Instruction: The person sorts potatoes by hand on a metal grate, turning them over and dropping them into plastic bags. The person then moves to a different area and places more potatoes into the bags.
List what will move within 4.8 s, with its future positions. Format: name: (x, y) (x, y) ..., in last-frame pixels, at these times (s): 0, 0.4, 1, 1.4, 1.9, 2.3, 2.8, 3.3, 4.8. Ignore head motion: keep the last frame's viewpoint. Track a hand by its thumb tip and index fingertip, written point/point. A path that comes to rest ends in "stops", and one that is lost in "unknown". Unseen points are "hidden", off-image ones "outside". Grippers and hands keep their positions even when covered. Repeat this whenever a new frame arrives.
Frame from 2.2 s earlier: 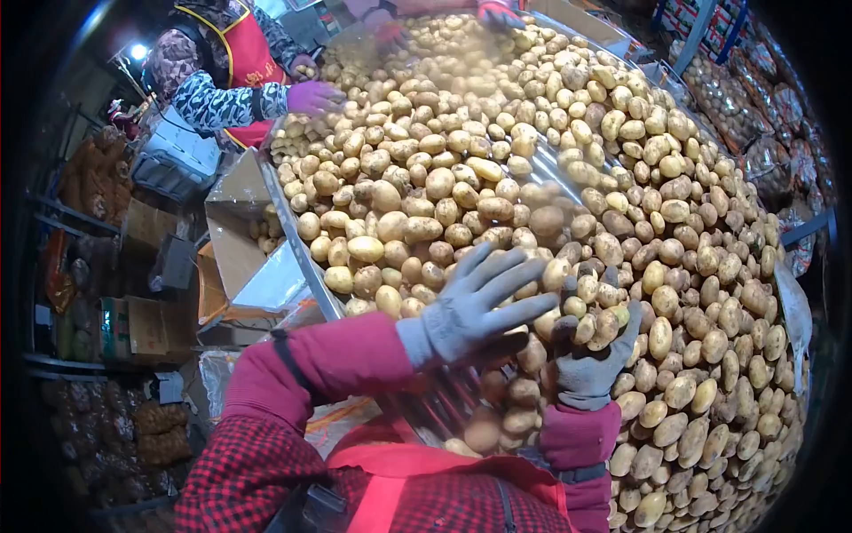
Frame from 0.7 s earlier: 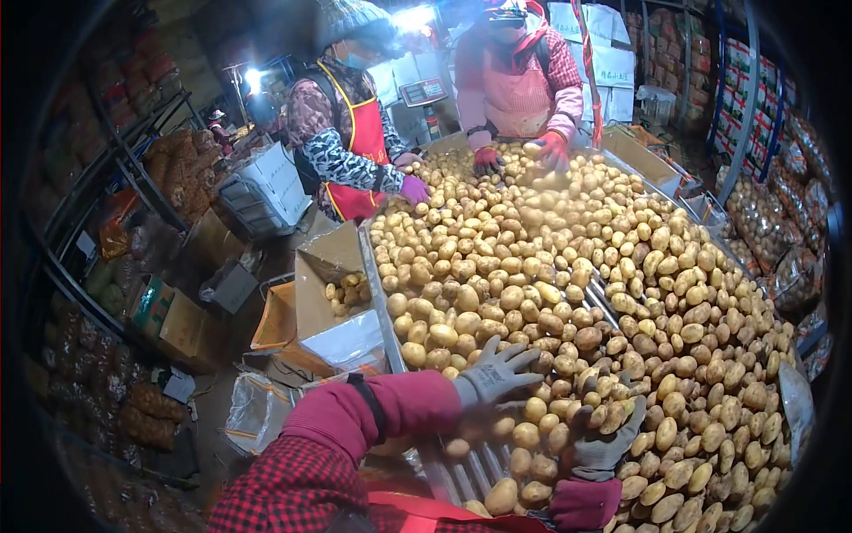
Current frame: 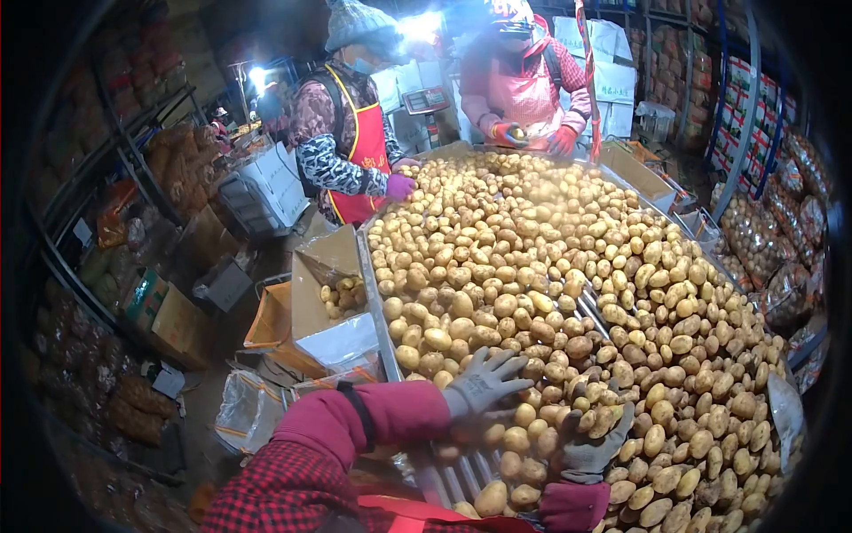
handful of small potatoes: (598, 408) (598, 409) (599, 409) (603, 410) (604, 413) (620, 408) (623, 415) stops
left hand: (507, 410)/(532, 383) (500, 410)/(527, 384) (499, 393)/(516, 377) (499, 348)/(509, 334) (500, 289)/(512, 272) (593, 373)/(617, 364) (530, 344)/(540, 321) (528, 459)/(568, 455) (480, 382)/(498, 373)
right hand: (574, 414)/(627, 393) (589, 412)/(621, 394) (587, 415)/(626, 393) (603, 412)/(622, 392) (573, 418)/(629, 400) (616, 408)/(638, 394) (653, 419)/(642, 389) (655, 421)/(647, 387) (614, 415)/(646, 400)

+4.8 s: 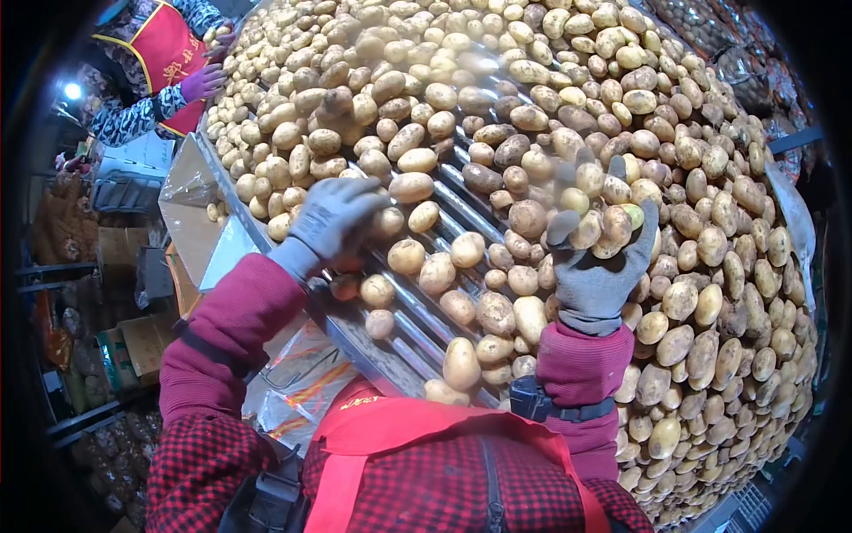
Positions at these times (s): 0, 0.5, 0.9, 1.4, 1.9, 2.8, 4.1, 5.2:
handful of small potatoes: (602, 211) (598, 207) (600, 208) (589, 215) (603, 219) (611, 216) (602, 218) (562, 246)
left hand: (371, 223)/(387, 202) (450, 167)/(459, 140) (436, 155)/(447, 143) (479, 343)/(515, 329) (391, 264)/(403, 244) (488, 281)/(488, 260) (435, 304)/(475, 272) (487, 325)/(505, 293)
right hand: (583, 218)/(626, 186) (578, 220)/(627, 184) (555, 220)/(630, 190) (634, 209)/(610, 178) (654, 224)/(644, 195) (652, 215)/(633, 182) (647, 216)/(631, 185) (552, 219)/(587, 178)

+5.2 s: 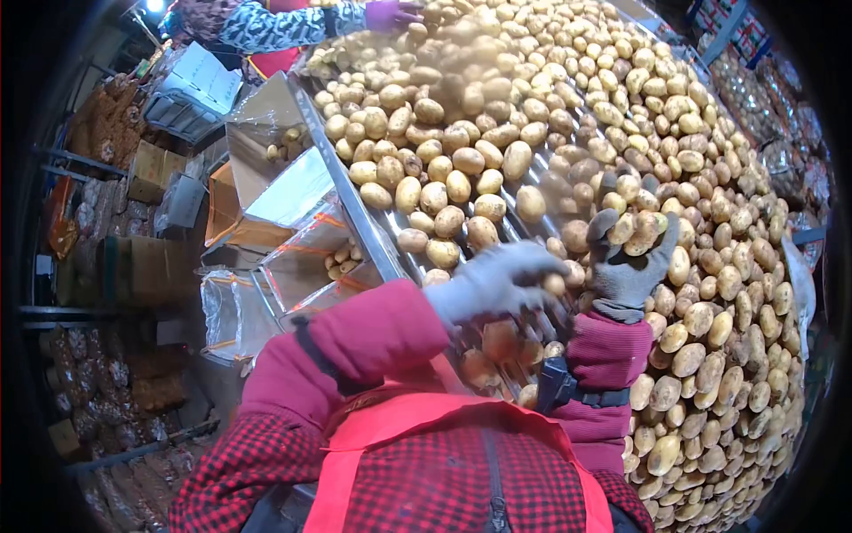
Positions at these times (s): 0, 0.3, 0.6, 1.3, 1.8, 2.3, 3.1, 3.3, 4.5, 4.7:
handful of small potatoes: (635, 220) (573, 226) (451, 240) (298, 279) (218, 320) (225, 385) (169, 380) (169, 380) hidden hidden
small pale potato: (555, 282) (432, 145) (352, 187) (267, 259) (216, 318) (235, 382) hidden hidden hidden hidden
large cracked potato: hidden hidden hidden hidden hidden hidden hidden hidden (473, 384) (486, 368)
left hand: (544, 298)/(567, 271) (436, 152)/(432, 118) (356, 196)/(356, 168) (259, 271)/(259, 228) (232, 320)/(200, 308) (240, 382)/(228, 373) (195, 359)/(191, 356) (240, 374)/(233, 367) (481, 390)/(493, 344) (515, 354)/(521, 315)
right hand: (622, 211)/(646, 196) (563, 200)/(590, 151) (469, 201)/(478, 156) (393, 210)/(337, 192) (262, 270)/(249, 254) (237, 357)/(233, 356) (203, 323)/(213, 312) (256, 316)/(265, 312) (614, 429)/(614, 385) (632, 441)/(635, 401)

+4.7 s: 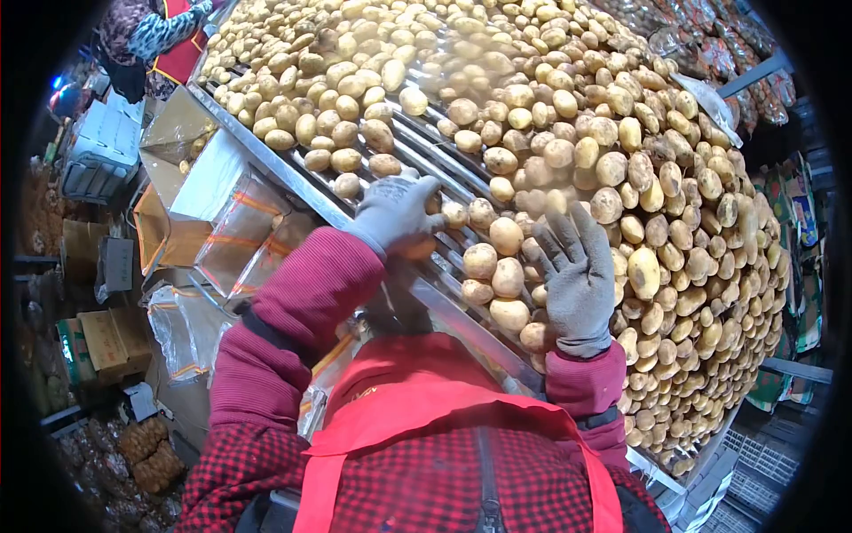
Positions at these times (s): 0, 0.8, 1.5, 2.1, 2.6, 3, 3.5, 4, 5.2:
large cracked potato: (418, 245) (318, 195) (278, 229) (312, 239) (331, 247) (328, 247) (294, 260) (247, 347) (224, 367)
left hand: (439, 217)/(432, 183) (283, 172)/(327, 154) (239, 215)/(302, 194) (287, 225)/(338, 219) (299, 234)/(348, 222) (296, 231)/(353, 223) (263, 261)/(306, 234) (227, 345)/(248, 324) (216, 366)/(218, 348)
right hand: (593, 236)/(574, 205) (480, 194)/(456, 190) (272, 252)/(269, 186) (330, 189)/(323, 178) (342, 195)/(329, 195) (329, 214)/(326, 207) (353, 188)/(340, 183) (353, 181)/(346, 182) (341, 185)/(338, 181)

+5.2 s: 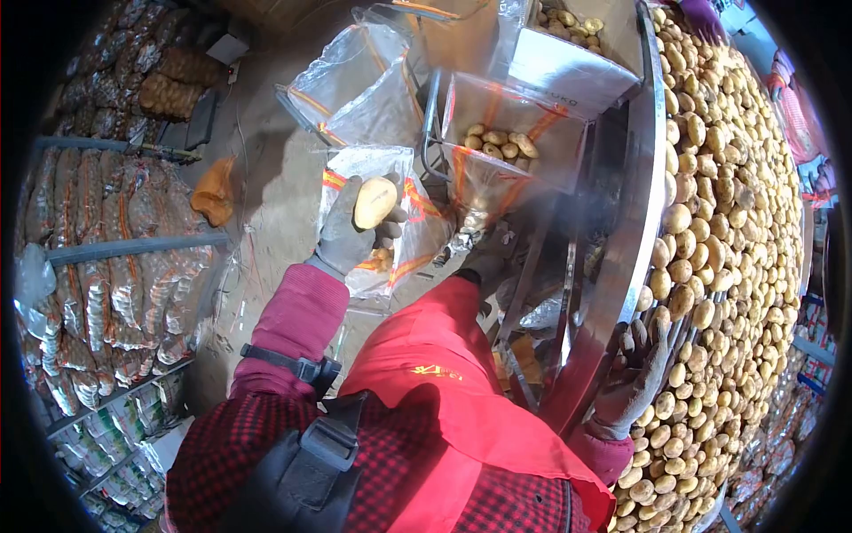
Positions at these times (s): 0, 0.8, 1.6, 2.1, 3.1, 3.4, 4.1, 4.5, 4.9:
long yellow potato: hidden (622, 395) (622, 395) (634, 415) (652, 448) (659, 415) (645, 364) (610, 288) (436, 167)
oval tan potato: hidden hidden hidden hidden (652, 416) (635, 421) (622, 389) (591, 338) (439, 209)
left hand: (370, 191)/(392, 179) (604, 285)/(630, 255) (644, 371)/(666, 381) (552, 466)/(573, 464) (674, 408)/(667, 415) (667, 412)/(664, 410) (665, 385)/(671, 372) (631, 289)/(635, 310) (440, 164)/(460, 166)
right hand: (665, 347)/(658, 319) (693, 484)/(708, 462) outside/(625, 516) outside (671, 476)/(668, 443) (670, 445)/(685, 423) (675, 429)/(690, 386) (649, 379)/(677, 357) (650, 364)/(666, 339)

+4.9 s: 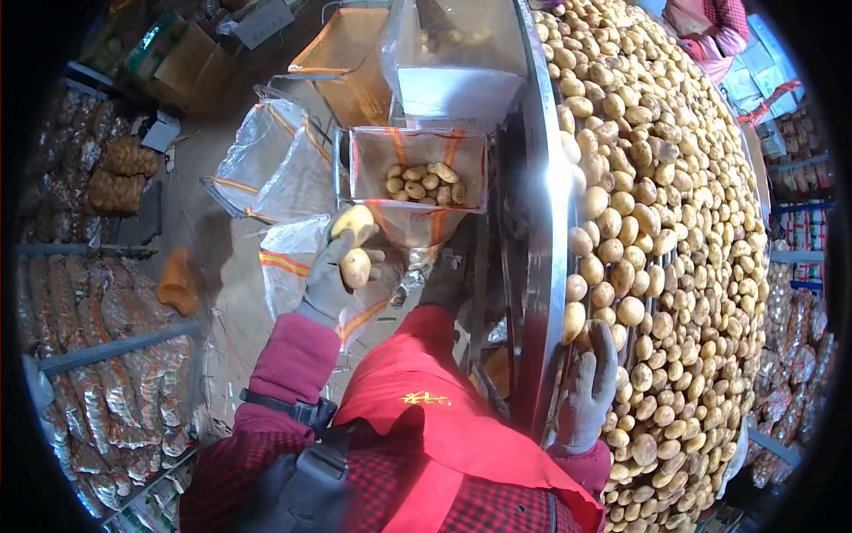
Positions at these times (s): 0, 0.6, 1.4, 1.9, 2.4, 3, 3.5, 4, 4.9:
long yellow potato: (353, 225) (359, 188) (340, 193) (384, 164) hidden hidden hidden hidden hidden
oval tan potato: (354, 268) (351, 213) (329, 214) (368, 182) (409, 150) hidden hidden hidden hidden
left hand: (343, 228)/(365, 222) (342, 180)/(350, 167) (311, 182)/(333, 175) (369, 151)/(375, 143) (410, 137)/(414, 119) (659, 165)/(654, 125) (587, 384)/(622, 383) (661, 256)/(680, 254) (658, 254)/(672, 246)
right hand: (590, 356)/(603, 325) (543, 298)/(563, 263) (543, 294)/(568, 265) (543, 296)/(561, 268) (544, 281)/(552, 245) (578, 309)/(599, 278) (653, 377)/(669, 369) (661, 379)/(674, 372) (663, 378)/(675, 370)

